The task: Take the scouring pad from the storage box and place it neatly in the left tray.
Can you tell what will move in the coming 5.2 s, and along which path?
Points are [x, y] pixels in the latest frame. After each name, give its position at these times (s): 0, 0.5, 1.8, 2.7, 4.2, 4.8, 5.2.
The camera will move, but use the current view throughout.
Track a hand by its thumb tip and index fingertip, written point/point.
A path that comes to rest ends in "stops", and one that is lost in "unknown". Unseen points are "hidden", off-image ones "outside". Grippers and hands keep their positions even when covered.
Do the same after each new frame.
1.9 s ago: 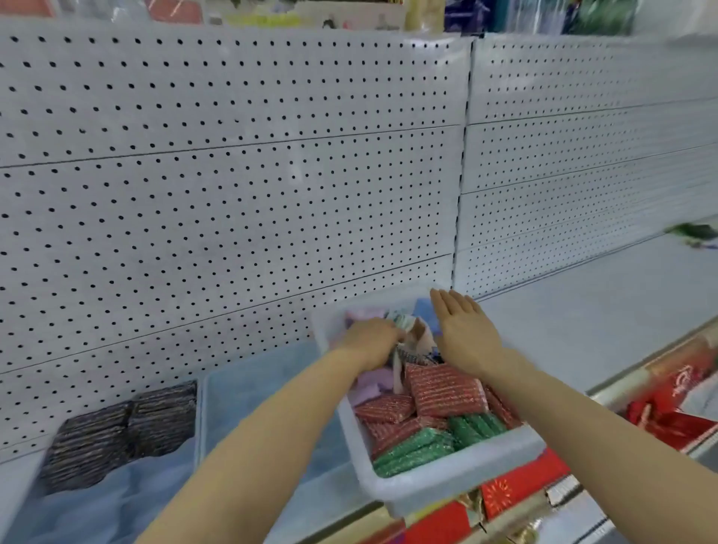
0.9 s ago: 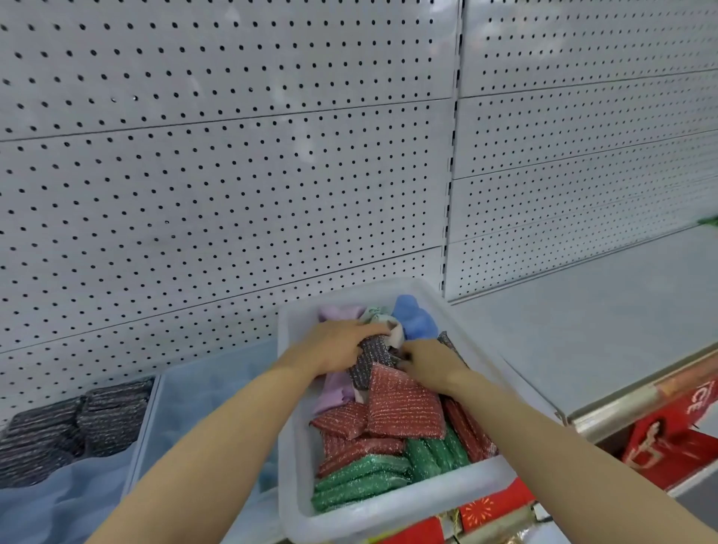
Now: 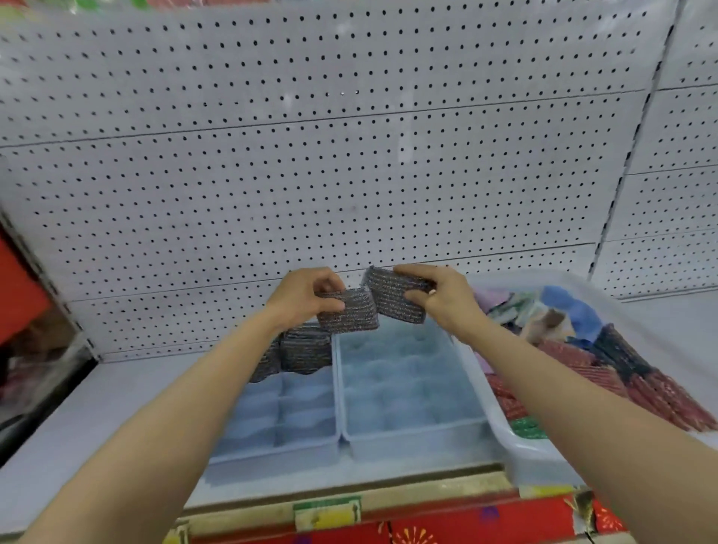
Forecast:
dark gray scouring pad: [349, 311] [299, 348] hidden hidden hidden hidden hidden
dark gray scouring pad: [396, 295] [342, 321] [297, 349] [292, 348] hidden hidden hidden
left hand: [343, 309]/[341, 293] [300, 343]/[299, 328] [270, 351]/[281, 325] [276, 352]/[282, 334] [581, 351]/[585, 356] [599, 366]/[586, 361] [574, 311]/[570, 311]
right hand: [406, 297]/[395, 270] [354, 318]/[342, 296] [314, 351]/[309, 337] [289, 366]/[301, 325] [645, 358]/[639, 322] [635, 355]/[626, 322] [617, 356]/[609, 351]

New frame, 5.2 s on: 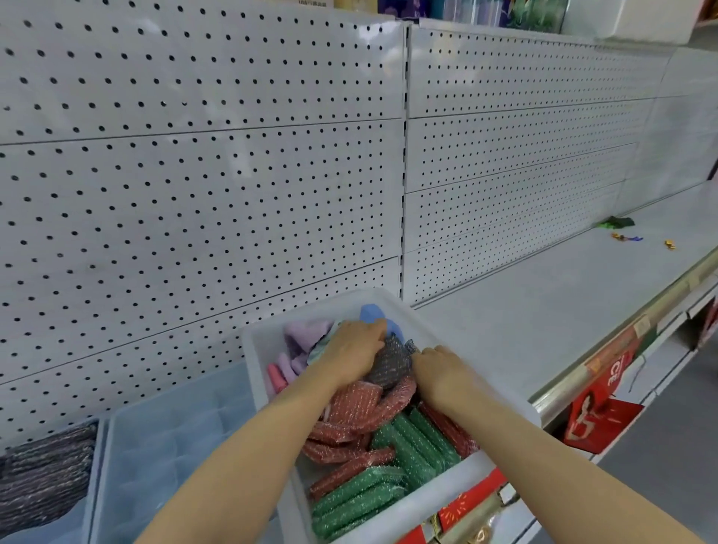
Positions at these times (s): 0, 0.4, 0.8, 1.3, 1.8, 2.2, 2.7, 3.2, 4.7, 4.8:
dark gray scouring pad: [388, 362] [362, 344] [300, 354] [12, 437] outside outside hidden hidden hidden hidden
dark gray scouring pad: hidden [403, 360] [384, 344] [228, 359] [35, 468] outside outside outside hidden hidden
red scouring pad: hidden hidden hidden hidden hidden hidden hidden hidden [388, 389] [377, 376]
dark gray scouring pad: hidden hidden hidden hidden hidden hidden hidden hidden [411, 374] [402, 386]
left hand: [381, 337]/[377, 338] [367, 345]/[351, 313] [295, 360]/[298, 314] [9, 436]/[25, 396] outside outside outside outside [361, 390]/[379, 366] [356, 383]/[374, 353]
right hand: [422, 372]/[417, 366] [405, 386]/[405, 358] [399, 340]/[393, 334] [235, 359]/[226, 337] [57, 459]/[43, 442] [3, 520]/outside outside outside/[2, 516] [424, 371]/[418, 341] [416, 370]/[415, 358]

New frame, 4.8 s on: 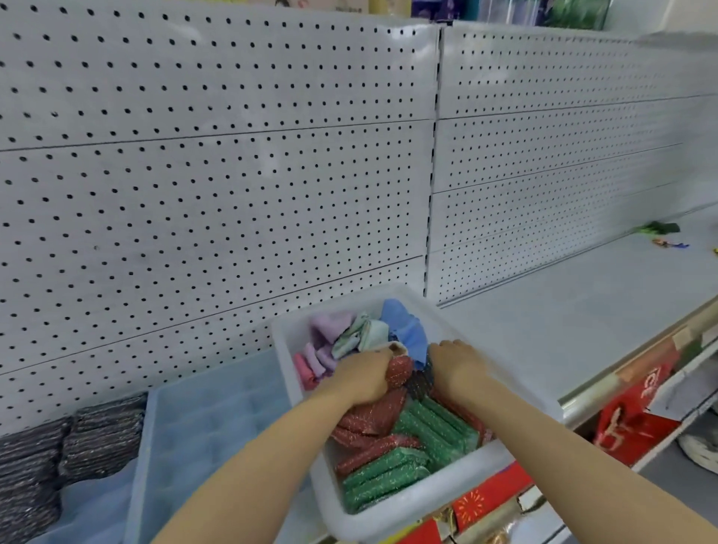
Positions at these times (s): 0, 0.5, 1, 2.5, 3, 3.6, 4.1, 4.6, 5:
red scouring pad: [398, 370] [362, 365] [343, 344] [67, 471] [88, 478] [104, 484] stops
dark gray scouring pad: [422, 381] [412, 381] [398, 333] outside [9, 523] [28, 506] hidden hidden hidden
red scouring pad: hidden hidden hidden hidden hidden hidden hidden [373, 409] [334, 346]
left hand: [377, 376]/[396, 348] [356, 375]/[355, 346] [339, 339]/[347, 317] outside [17, 529]/[36, 456] [9, 525]/[53, 451] [152, 432]/[166, 388] [341, 413]/[355, 411] [328, 341]/[333, 316]
right hand: [437, 367]/[436, 355] [419, 354]/[426, 338] [404, 324]/[394, 306] [95, 455]/[75, 431] [119, 456]/[102, 441] [66, 498]/[87, 440] [206, 406]/[230, 356] [394, 383]/[399, 337] [339, 425]/[349, 386]

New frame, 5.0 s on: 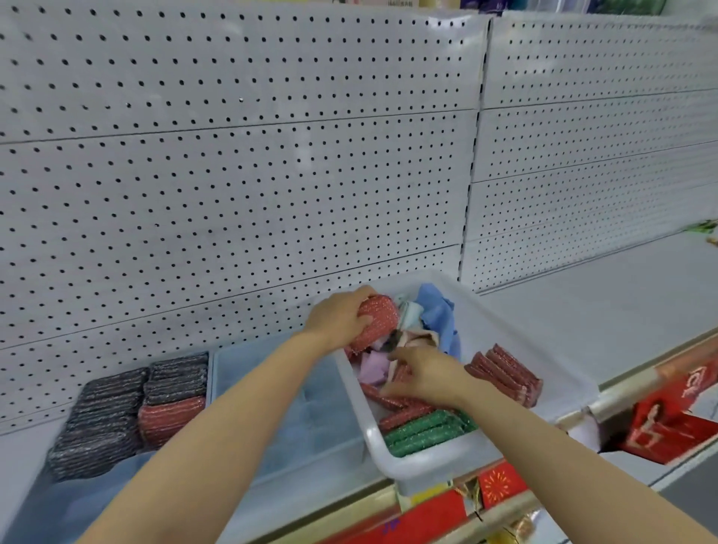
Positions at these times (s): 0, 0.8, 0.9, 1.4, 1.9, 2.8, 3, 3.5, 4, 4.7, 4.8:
red scouring pad: [375, 321] [181, 368] [153, 381] [83, 425] [91, 434] [172, 425] [170, 427] [170, 427] hidden hidden hidden
red scouring pad: [402, 376] [258, 352] [219, 370] [153, 407] [168, 424] hidden hidden hidden hidden hidden hidden
red scouring pad: hidden hidden hidden hidden hidden hidden hidden hidden [378, 392] [360, 326] [335, 332]
left hand: [370, 314]/[375, 293] [172, 365]/[178, 340] [142, 376]/[151, 352] [69, 420]/[82, 395] [77, 429]/[91, 402] [127, 439]/[137, 389] [127, 436]/[136, 387] [149, 430]/[141, 391] [367, 392]/[372, 387] [358, 324]/[349, 295] [333, 332]/[323, 301]
right hand: [379, 389]/[388, 358] [267, 355]/[244, 326] [229, 371]/[204, 343] [169, 403]/[147, 384] [193, 426]/[168, 391] [181, 440]/[157, 409] [161, 442]/[167, 380] [152, 410]/[193, 368] [382, 362]/[396, 328] [420, 372]/[400, 370] [420, 378]/[400, 377]

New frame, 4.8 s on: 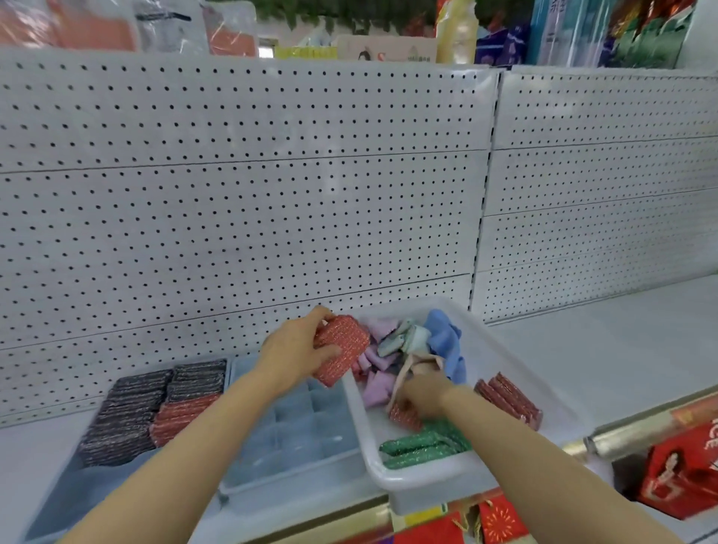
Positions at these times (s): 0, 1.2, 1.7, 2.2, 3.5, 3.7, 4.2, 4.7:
red scouring pad: [340, 348] [109, 451] [97, 475] hidden hidden hidden hidden hidden
red scouring pad: [406, 414] [226, 389] [109, 459] [106, 466] hidden hidden hidden hidden
red scouring pad: hidden hidden hidden hidden hidden [500, 409] [488, 410] [450, 386]
red scouring pad: hidden hidden hidden hidden hidden hidden [509, 396] [490, 409]
left hand: [338, 347]/[331, 318] [108, 443]/[134, 415] [104, 445]/[130, 423] [93, 457]/[113, 403] [439, 385]/[441, 374] [485, 389]/[489, 395] [470, 418]/[472, 410] [447, 373]/[446, 368]
right hand: [421, 401]/[402, 399] [229, 390]/[210, 360] [117, 452]/[89, 429] [133, 456]/[126, 410] [479, 393]/[492, 350] [512, 398]/[525, 354] [521, 389]/[513, 348] [485, 406]/[488, 387]

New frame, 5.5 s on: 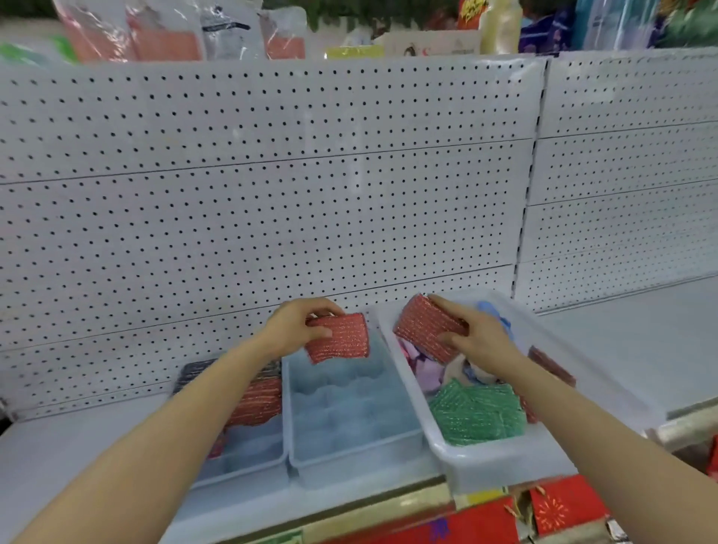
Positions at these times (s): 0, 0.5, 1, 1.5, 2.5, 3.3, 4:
red scouring pad: [338, 338] [244, 400] [239, 436] [188, 443] hidden hidden hidden
red scouring pad: [427, 328] [283, 376] [252, 405] [227, 412] [185, 440] [199, 434] hidden
left hand: [328, 335]/[339, 316] [243, 402]/[252, 382] [245, 411]/[243, 400] [191, 454]/[207, 392] [171, 443]/[189, 401] [207, 443]/[199, 396] [361, 392]/[358, 365]
right hand: [437, 338]/[425, 294] [301, 385]/[278, 344] [270, 401]/[246, 373] [244, 418]/[213, 387] [208, 441]/[200, 412] [196, 433]/[211, 393] [377, 385]/[392, 343]

